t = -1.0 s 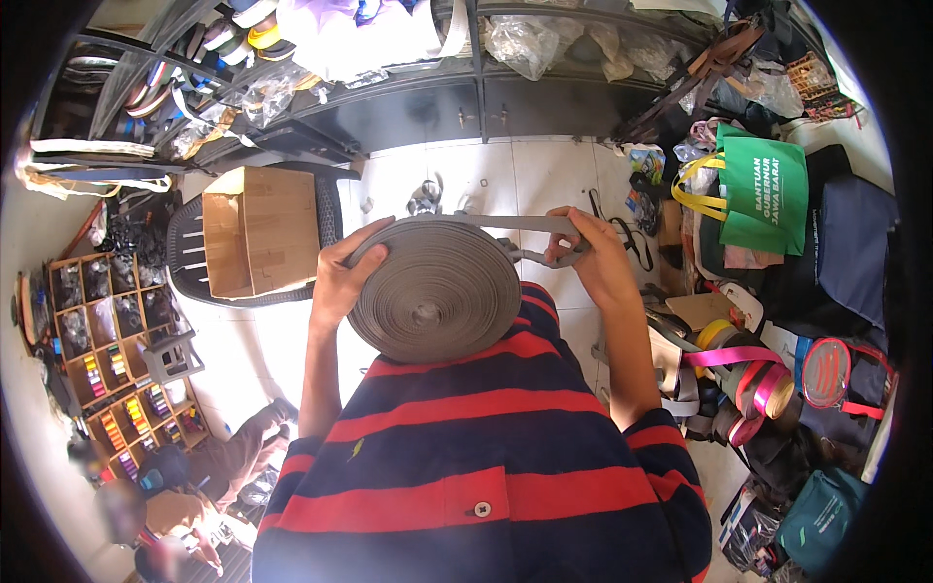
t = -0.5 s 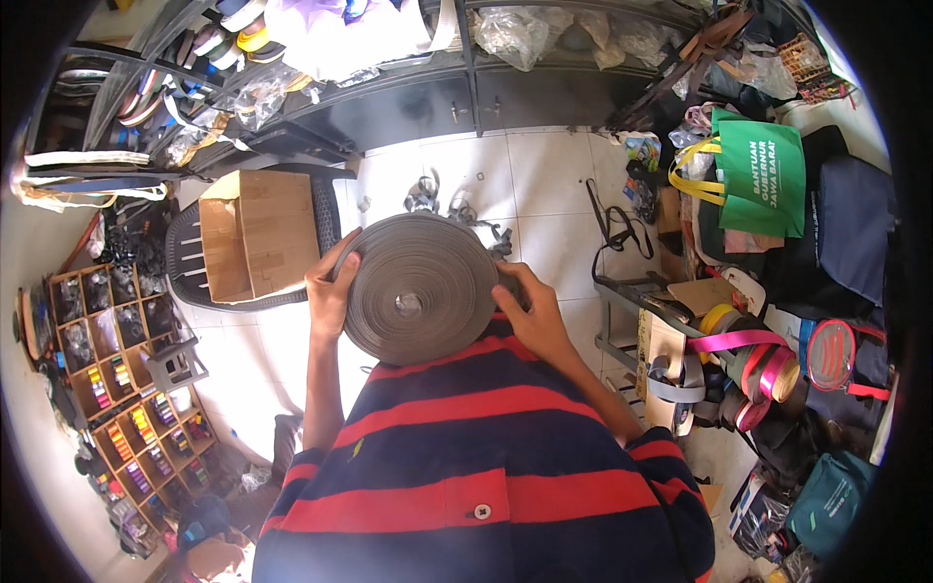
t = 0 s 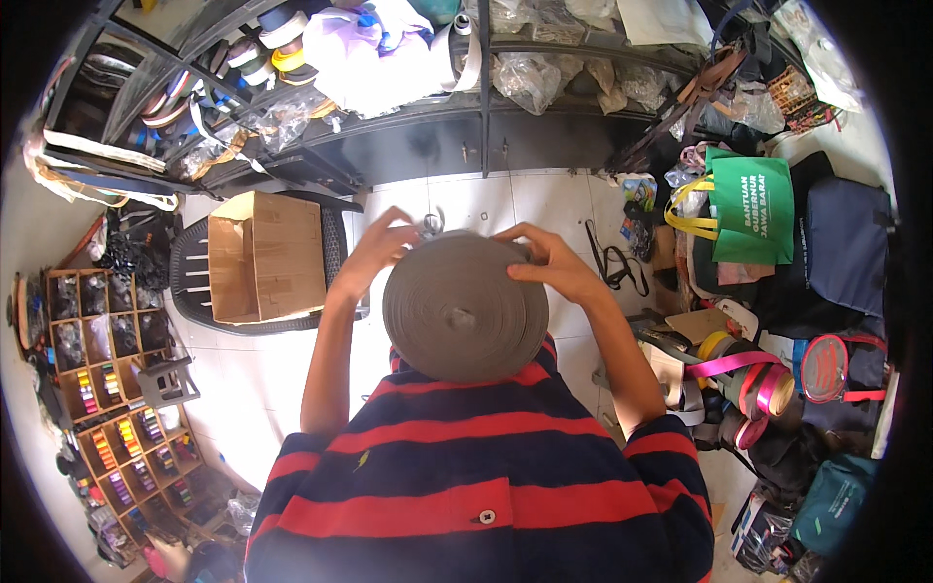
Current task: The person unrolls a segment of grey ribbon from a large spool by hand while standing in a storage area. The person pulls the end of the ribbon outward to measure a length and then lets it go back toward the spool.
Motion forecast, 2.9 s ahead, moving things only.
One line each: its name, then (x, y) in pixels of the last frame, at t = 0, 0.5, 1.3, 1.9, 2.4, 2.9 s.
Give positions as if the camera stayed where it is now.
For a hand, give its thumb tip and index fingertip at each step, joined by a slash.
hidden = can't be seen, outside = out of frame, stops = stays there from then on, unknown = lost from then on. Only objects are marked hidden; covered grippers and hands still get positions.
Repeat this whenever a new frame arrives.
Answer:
large roll of grey ribbon: (465, 306) (402, 313) (349, 307) (357, 305) (367, 304) (347, 298)
left hand: (418, 234)/(421, 239) (403, 274)/(417, 243) (328, 273)/(343, 242) (326, 275)/(344, 244) (326, 272)/(343, 243) (310, 267)/(324, 236)
right hand: (504, 268)/(496, 240) (478, 271)/(487, 257) (491, 259)/(487, 254) (546, 239)/(545, 230) (560, 240)/(558, 232) (526, 278)/(524, 256)

